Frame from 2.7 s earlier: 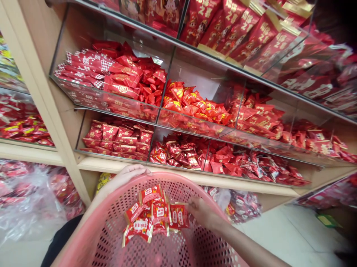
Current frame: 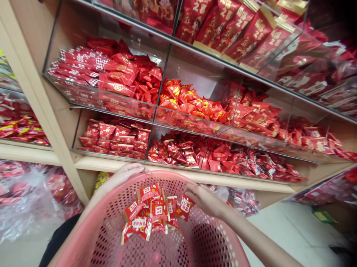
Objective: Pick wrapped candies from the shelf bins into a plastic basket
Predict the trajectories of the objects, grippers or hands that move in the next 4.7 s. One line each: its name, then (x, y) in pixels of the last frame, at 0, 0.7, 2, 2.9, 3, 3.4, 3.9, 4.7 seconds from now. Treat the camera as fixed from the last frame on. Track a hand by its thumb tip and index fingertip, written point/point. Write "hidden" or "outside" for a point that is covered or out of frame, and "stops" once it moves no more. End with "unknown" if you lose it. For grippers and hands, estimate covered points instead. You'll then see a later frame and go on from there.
pink plastic basket: (153, 230) (152, 228) (151, 219) (151, 214) (151, 214) (153, 211) (153, 210) (148, 210)
red candy with white label: (185, 206) (169, 201) stops
right hand: (187, 192)/(186, 197) (174, 202)/(168, 195) (166, 145)/(165, 139) (161, 161)/(167, 157) (166, 164)/(169, 161) (175, 152)/(175, 156) (188, 134)/(191, 135) (158, 147)/(158, 148)

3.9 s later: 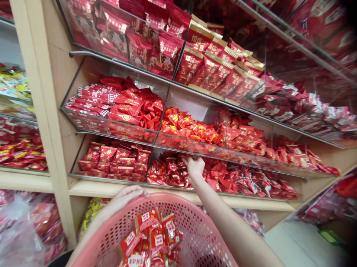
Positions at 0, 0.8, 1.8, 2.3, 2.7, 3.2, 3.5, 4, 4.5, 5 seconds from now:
pink plastic basket: (155, 242) (150, 241) (149, 242) (150, 250) (153, 251) (152, 256) (152, 253) (149, 253) (150, 258) (150, 256)
red candy with white label: hidden hidden hidden (159, 164) (166, 169) (174, 211) (172, 212) (170, 225) stops
right hand: (187, 154)/(190, 155) (159, 167)/(158, 169) (163, 164)/(164, 167) (169, 163)/(168, 166) (179, 169)/(177, 172) (183, 204)/(185, 211) (180, 212)/(184, 217) (176, 229)/(187, 243) (155, 176)/(157, 179) (157, 170)/(156, 171)

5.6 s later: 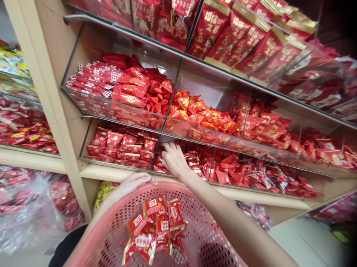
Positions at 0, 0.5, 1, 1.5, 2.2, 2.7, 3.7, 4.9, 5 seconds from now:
red candy with white label: hidden (172, 168) (180, 210) (175, 209) (172, 208) stops
right hand: (163, 158)/(162, 157) (182, 167)/(180, 170) (189, 207)/(195, 215) (183, 211)/(191, 220) (158, 162)/(159, 158) (190, 157)/(187, 159) (197, 158)/(197, 158) (156, 161)/(156, 161) (158, 163)/(156, 163)

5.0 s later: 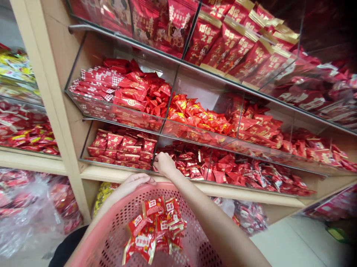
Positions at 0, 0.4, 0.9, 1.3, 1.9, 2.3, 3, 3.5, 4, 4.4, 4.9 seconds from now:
pink plastic basket: (156, 235) (156, 234) (156, 233) (156, 235) (158, 236) (158, 237) (157, 240) (156, 239) (157, 241) stops
red candy with white label: hidden hidden hidden (166, 156) (170, 206) (170, 205) (171, 204) (171, 204) (171, 204) (171, 204) hidden
red candy with white label: hidden hidden hidden hidden hidden hidden hidden hidden hidden (168, 163) (167, 201)
right hand: (157, 163)/(155, 163) (153, 168)/(153, 169) (157, 162)/(155, 164) (172, 152)/(169, 154) (174, 193)/(175, 199) unknown

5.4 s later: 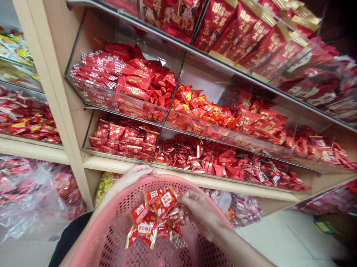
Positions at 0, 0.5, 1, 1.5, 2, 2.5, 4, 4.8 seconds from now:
pink plastic basket: (157, 231) (157, 228) (158, 226) (158, 220) (158, 220) (158, 220) (156, 229) (158, 227)
red candy with white label: (167, 200) (163, 187) (166, 186) (166, 186) (166, 186) (166, 186) hidden hidden
right hand: (176, 198)/(182, 203) (172, 185)/(178, 186) (178, 170)/(180, 177) (163, 146)/(165, 138) (160, 147)/(162, 142) (169, 137)/(167, 137) (169, 197)/(172, 199) (165, 198)/(164, 189)

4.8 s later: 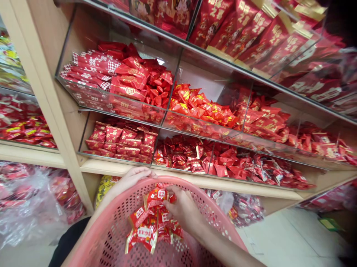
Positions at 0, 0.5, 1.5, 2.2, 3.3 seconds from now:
pink plastic basket: (158, 232) (160, 223) (158, 220) (158, 224) (162, 246)
right hand: (165, 201)/(164, 191) (161, 149)/(163, 142) (161, 144)/(159, 144) (161, 155)/(159, 153) (180, 230)/(184, 234)

